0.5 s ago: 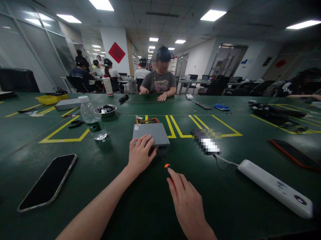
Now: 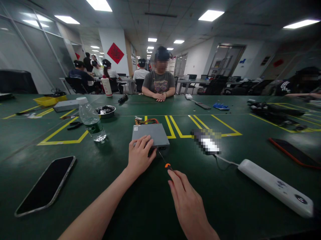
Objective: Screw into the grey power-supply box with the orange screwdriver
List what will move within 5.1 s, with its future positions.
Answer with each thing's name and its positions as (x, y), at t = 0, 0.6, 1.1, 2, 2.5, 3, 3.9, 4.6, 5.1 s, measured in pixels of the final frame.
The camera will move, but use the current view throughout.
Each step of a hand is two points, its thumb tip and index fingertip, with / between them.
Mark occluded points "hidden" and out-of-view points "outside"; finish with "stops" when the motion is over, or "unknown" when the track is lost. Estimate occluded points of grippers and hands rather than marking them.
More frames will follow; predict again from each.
orange and black screwdriver: (170, 169) (168, 171) (168, 170) (171, 168) (168, 171) (170, 172) (181, 170) (176, 169) (173, 172)
right hand: (172, 184)/(168, 172) (171, 185)/(166, 175) (171, 184)/(168, 174) (175, 183)/(171, 174) (170, 186)/(169, 175) (173, 184)/(169, 176) (186, 181)/(181, 174) (181, 192)/(174, 185) (176, 211)/(171, 191)

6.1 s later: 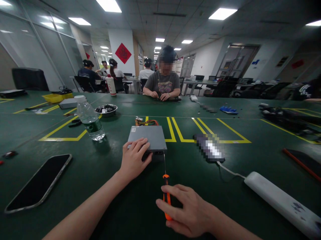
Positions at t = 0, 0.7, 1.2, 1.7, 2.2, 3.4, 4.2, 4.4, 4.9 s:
left hand: (150, 153)/(152, 146) (150, 153)/(151, 146) (150, 153)/(151, 146) (150, 153)/(151, 146) (150, 153)/(151, 146) (150, 153)/(150, 141) (150, 152)/(149, 140) stops
right hand: (169, 224)/(160, 203) (169, 223)/(167, 201) (170, 225)/(166, 202) (167, 223)/(161, 202) (168, 223)/(161, 201) (167, 221)/(163, 202) (161, 224)/(163, 202) (161, 223)/(161, 199) (166, 224)/(163, 199)

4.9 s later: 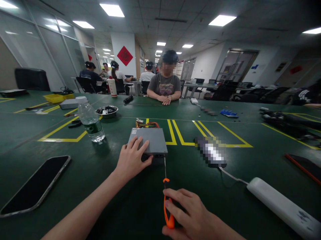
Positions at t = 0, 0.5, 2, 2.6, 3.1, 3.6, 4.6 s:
orange and black screwdriver: (167, 185) (167, 186) (166, 187) (156, 186) (155, 186) stops
right hand: (167, 233)/(163, 205) (166, 235)/(164, 209) (168, 239)/(163, 208) (156, 237)/(153, 204) (152, 238)/(152, 206) (151, 235)/(148, 209) (154, 233)/(147, 211)

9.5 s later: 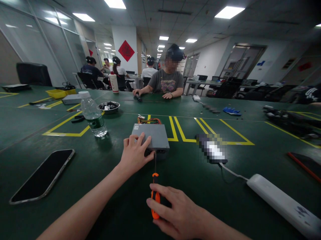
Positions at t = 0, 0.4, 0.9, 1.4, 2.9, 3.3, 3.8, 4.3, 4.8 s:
orange and black screwdriver: (155, 179) (156, 179) (156, 180) (169, 180) stops
right hand: (155, 223)/(150, 203) (156, 222)/(150, 202) (155, 222)/(152, 201) (174, 220)/(171, 201) (169, 222)/(171, 197) (169, 223)/(168, 197) (167, 219)/(167, 196) (167, 221)/(165, 194) (170, 219)/(164, 195)

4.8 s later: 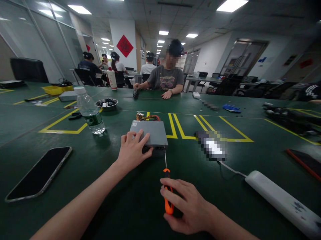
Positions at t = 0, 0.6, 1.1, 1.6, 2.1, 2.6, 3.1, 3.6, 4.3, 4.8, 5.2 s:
orange and black screwdriver: (167, 175) (165, 176) (164, 176) (165, 176) (165, 176) (164, 176) (164, 176) (165, 176) (159, 179) (157, 177) (157, 176)
right hand: (167, 216)/(161, 192) (166, 216)/(160, 195) (162, 217)/(160, 195) (162, 217)/(161, 196) (162, 217)/(160, 197) (161, 217)/(161, 195) (160, 218)/(162, 201) (163, 216)/(164, 197) (162, 224)/(159, 201) (158, 219)/(156, 197) (158, 219)/(155, 198)

